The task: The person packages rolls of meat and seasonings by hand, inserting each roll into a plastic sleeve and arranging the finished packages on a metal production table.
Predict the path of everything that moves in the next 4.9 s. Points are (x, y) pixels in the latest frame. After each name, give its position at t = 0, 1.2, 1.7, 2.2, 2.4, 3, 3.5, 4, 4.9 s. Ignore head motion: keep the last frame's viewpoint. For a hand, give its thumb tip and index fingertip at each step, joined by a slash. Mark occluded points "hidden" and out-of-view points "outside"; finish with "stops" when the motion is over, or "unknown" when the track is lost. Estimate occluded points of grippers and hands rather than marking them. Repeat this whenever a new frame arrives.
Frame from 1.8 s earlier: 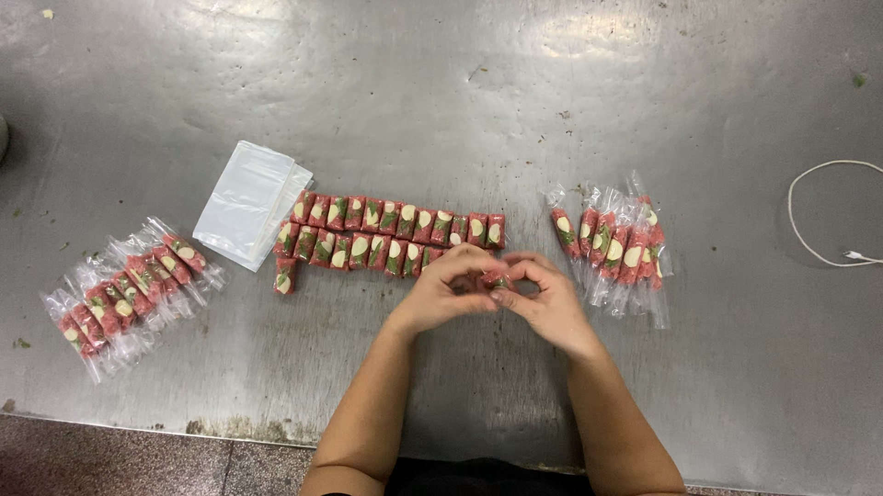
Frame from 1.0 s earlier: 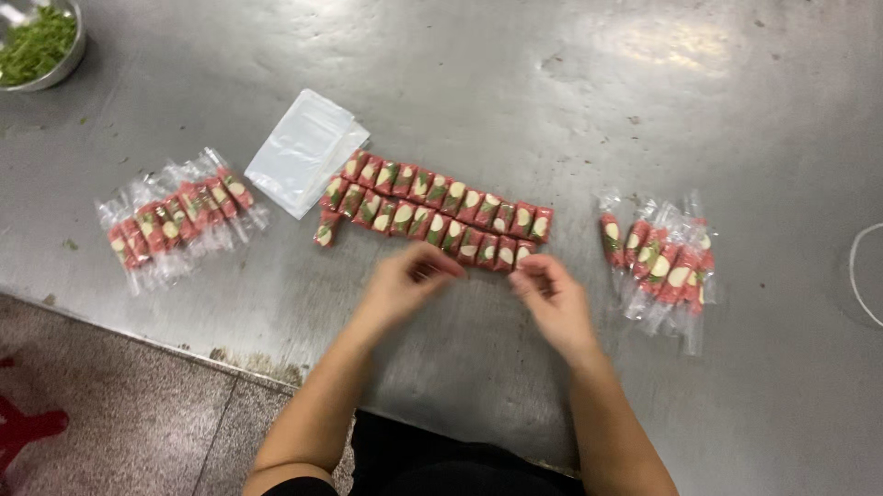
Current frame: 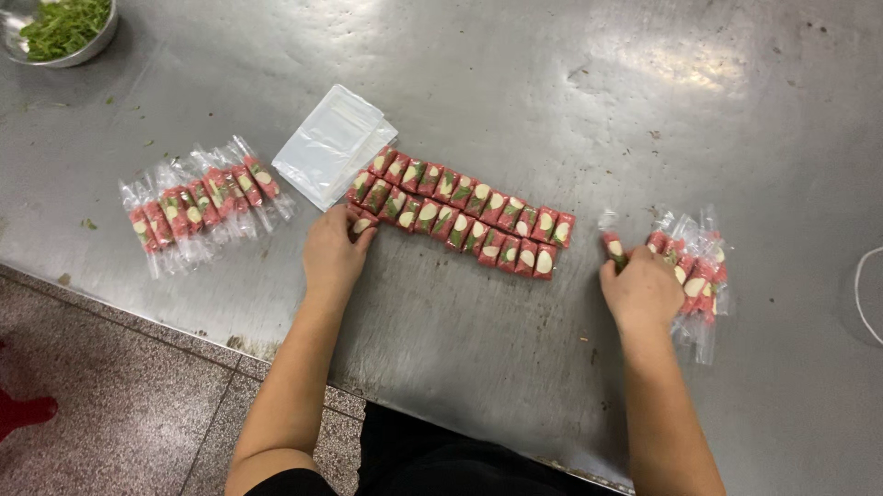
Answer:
plastic-wrapped meat roll with garlic and herbs: (363, 226) (380, 219) stops
plastic-wrapped meat roll with garlic and herbs: (615, 252) (577, 279) (583, 287) (577, 289) (573, 289) (585, 293) (557, 299) (557, 311) (584, 292)
left hand: (372, 232)/(352, 219) (559, 272)/(582, 263) (552, 266)/(538, 287) (546, 268)/(541, 286) (547, 265)/(537, 283) (564, 275)/(550, 287) (548, 268)/(552, 301) (559, 294)/(555, 316) (569, 306)/(576, 275)
right hand: (611, 262)/(631, 260) (609, 282)/(575, 288) (608, 284)/(597, 312) (598, 277)/(579, 321) (589, 280)/(571, 293) (568, 304)/(556, 289) (561, 313)/(552, 297) (552, 325)/(558, 288) (588, 291)/(566, 290)

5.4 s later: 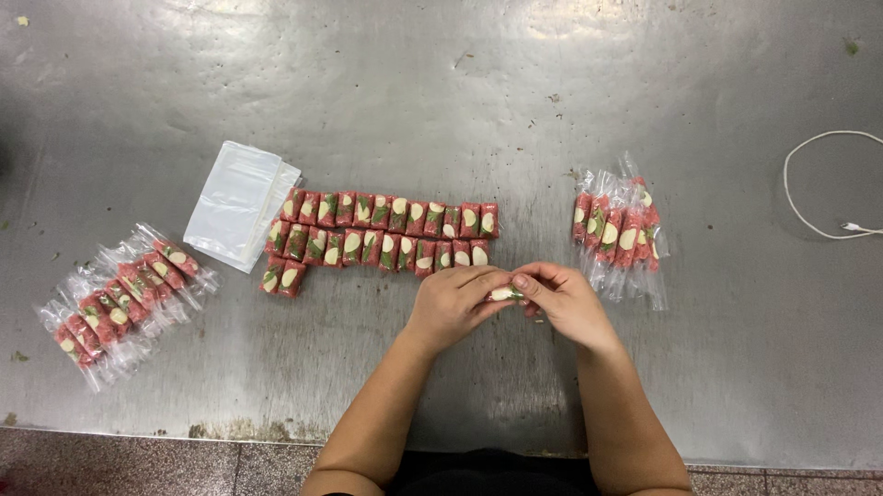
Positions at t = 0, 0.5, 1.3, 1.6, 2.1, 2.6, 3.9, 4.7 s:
plastic-wrapped meat roll with garlic and herbs: (505, 292) (501, 278) (497, 287) (363, 285) (313, 278) (305, 280) stops
plastic-wrapped meat roll with garlic and herbs: (596, 223) (596, 223) (596, 223) (596, 223) (596, 223) (591, 224) (495, 262) (503, 267)
left hand: (511, 303)/(507, 275) (506, 293)/(502, 263) (508, 305)/(505, 276) (378, 285)/(377, 273) (321, 288)/(306, 272) (333, 280)/(283, 256) (476, 271)/(474, 258) (444, 253)/(449, 228)
right hand: (521, 278)/(509, 282) (529, 277)/(521, 264) (517, 290)/(516, 248) (538, 260)/(539, 235) (574, 242)/(584, 227) (586, 232)/(607, 219) (526, 286)/(529, 263) (540, 290)/(542, 271)

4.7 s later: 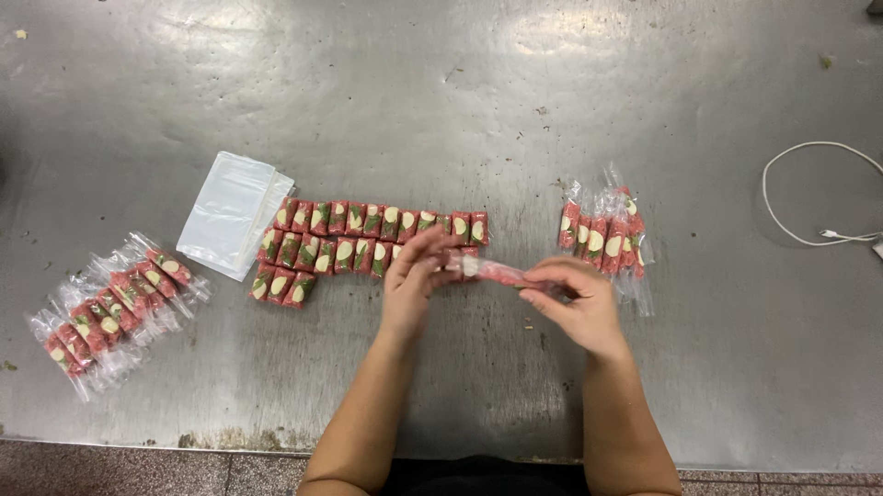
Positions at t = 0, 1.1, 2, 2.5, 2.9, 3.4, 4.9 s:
plastic-wrapped meat roll with garlic and herbs: (493, 271) (501, 287) (505, 293) (509, 295) (500, 299) (489, 295) (490, 280)
left hand: (435, 257)/(439, 233) (468, 270)/(479, 280) (473, 281)/(474, 286) (474, 280)/(469, 303) (472, 287)/(453, 305) (475, 278)/(482, 297) (491, 292)/(489, 270)
right hand: (529, 294)/(531, 276) (540, 269)/(527, 289) (530, 276)/(506, 290) (536, 267)/(514, 281) (510, 298)/(502, 280) (505, 298)/(497, 279) (512, 275)/(504, 267)

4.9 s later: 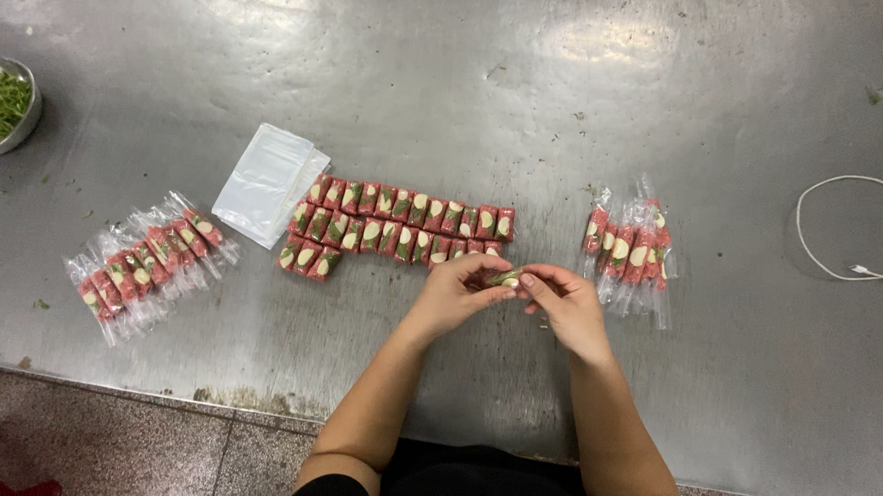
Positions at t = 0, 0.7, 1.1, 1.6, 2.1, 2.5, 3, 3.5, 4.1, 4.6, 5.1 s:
plastic-wrapped meat roll with garlic and herbs: (506, 281) (341, 276) (341, 265) stops
plastic-wrapped meat roll with garlic and herbs: (595, 230) (595, 230) (595, 230) (595, 230) (567, 233) (545, 257) (520, 271) (518, 278) (521, 286) stops
left hand: (507, 293)/(506, 270) (354, 272)/(348, 263) (345, 275)/(331, 264) (345, 266)/(322, 237) (466, 279)/(453, 244) (522, 276)/(521, 260) (516, 267)/(526, 264) (505, 274)/(515, 259) (493, 269)/(489, 294) (494, 271)/(488, 296) (493, 266)/(508, 283)
right hand: (529, 278)/(521, 269) (517, 277)/(510, 261) (605, 246)/(609, 235) (588, 260)/(651, 220) (570, 246)/(587, 235) (552, 275)/(568, 265) (534, 287)/(537, 262) (551, 272)/(532, 280) (553, 271)/(537, 289) (554, 274)/(545, 302) (548, 272)/(537, 320)

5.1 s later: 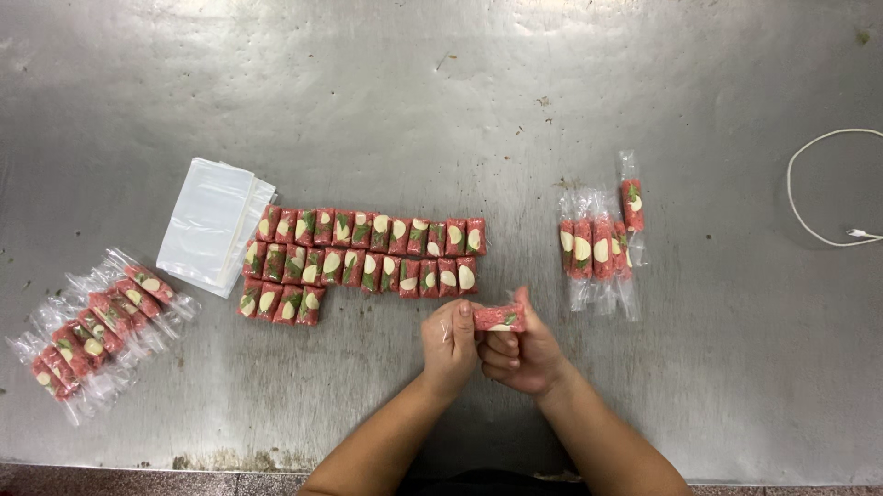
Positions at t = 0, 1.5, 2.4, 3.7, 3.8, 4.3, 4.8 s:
plastic-wrapped meat roll with garlic and herbs: (498, 318) (486, 323) (508, 284) (480, 273) stops
plastic-wrapped meat roll with garlic and herbs: (632, 204) (632, 204) (632, 204) (632, 204) (632, 204) (636, 198) (504, 288)
left hand: (464, 302)/(484, 314) (477, 292)/(475, 324) (480, 292)/(469, 249) (483, 288)/(484, 253) (482, 286)/(483, 253) (487, 291)/(478, 248) (481, 288)/(487, 271)
right hand: (528, 290)/(521, 346) (500, 329)/(489, 318) (506, 285)/(506, 277) (503, 299)/(509, 274) (498, 306)/(505, 272) (631, 191)/(652, 186) (497, 306)/(504, 260)

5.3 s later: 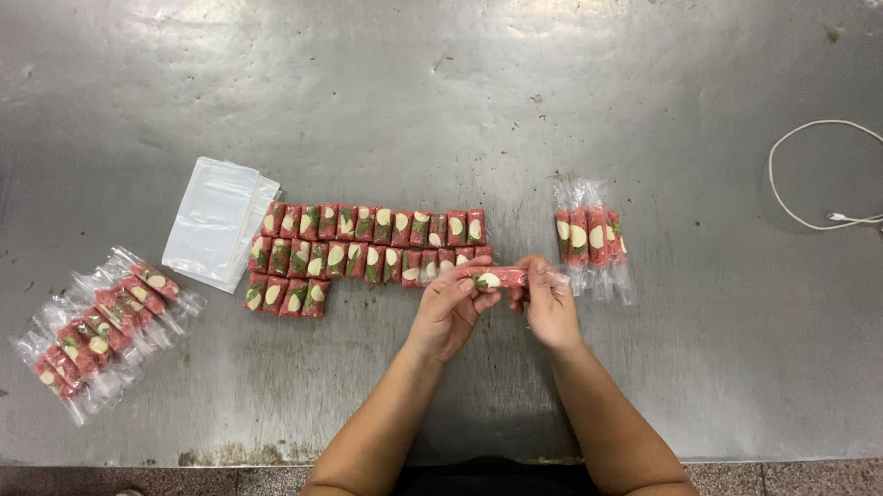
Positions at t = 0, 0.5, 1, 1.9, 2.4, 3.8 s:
plastic-wrapped meat roll with garlic and herbs: (497, 278) (495, 292) (488, 302) (489, 296) (489, 304) (495, 293)
left hand: (465, 279)/(486, 260) (454, 275)/(478, 292) (454, 281)/(456, 303) (467, 278)/(462, 290) (471, 283)/(470, 304) (503, 306)/(495, 275)
right hand: (538, 263)/(513, 273) (529, 275)/(515, 290) (518, 283)/(508, 309) (501, 299)/(487, 286) (495, 308)/(484, 297) (512, 289)/(500, 281)

